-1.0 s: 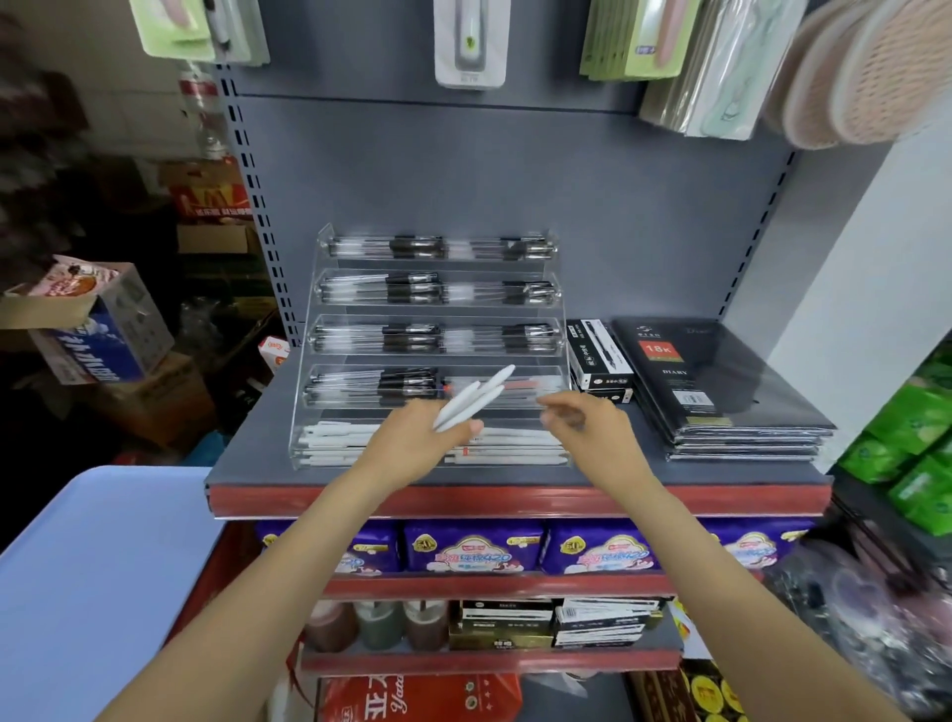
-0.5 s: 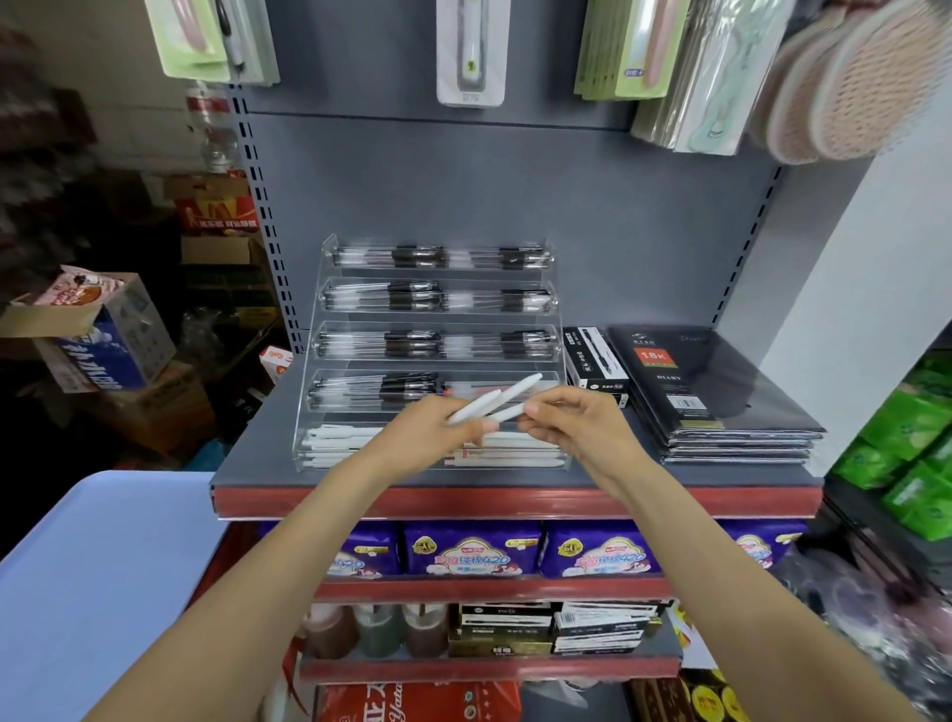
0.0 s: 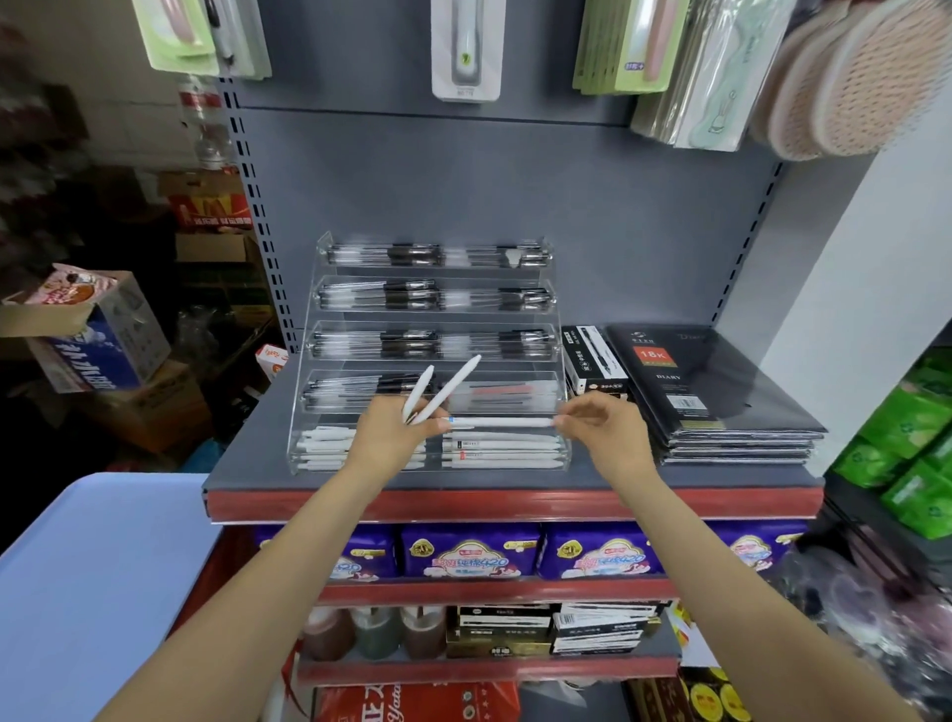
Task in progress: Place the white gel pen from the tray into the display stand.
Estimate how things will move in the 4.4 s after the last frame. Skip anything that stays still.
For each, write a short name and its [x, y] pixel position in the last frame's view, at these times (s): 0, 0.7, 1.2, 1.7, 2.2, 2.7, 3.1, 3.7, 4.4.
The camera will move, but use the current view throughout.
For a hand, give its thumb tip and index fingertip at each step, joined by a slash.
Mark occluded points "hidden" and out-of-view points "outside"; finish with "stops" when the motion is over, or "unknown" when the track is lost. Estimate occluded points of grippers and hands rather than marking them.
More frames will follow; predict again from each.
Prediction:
white gel pen: [446, 389] [469, 404] [504, 397] [495, 438] [509, 439] hidden hidden hidden hidden
white gel pen: [418, 393] [447, 407] [436, 381] [435, 404] [459, 406] [495, 425] [509, 440] stops
left hand: [447, 421]/[447, 420] [462, 426]/[447, 434] [469, 403]/[469, 401] [453, 427]/[455, 426] [475, 417]/[457, 412] [482, 436]/[485, 418] [468, 438]/[472, 431] [461, 446]/[467, 441] [464, 448]/[466, 431]
right hand: [554, 420]/[557, 412] [558, 432]/[568, 398] [550, 400]/[543, 393] [560, 432]/[560, 400] [566, 412]/[570, 384] [539, 415]/[538, 412] [558, 430]/[564, 401] [565, 443]/[563, 412] [565, 453]/[565, 423]

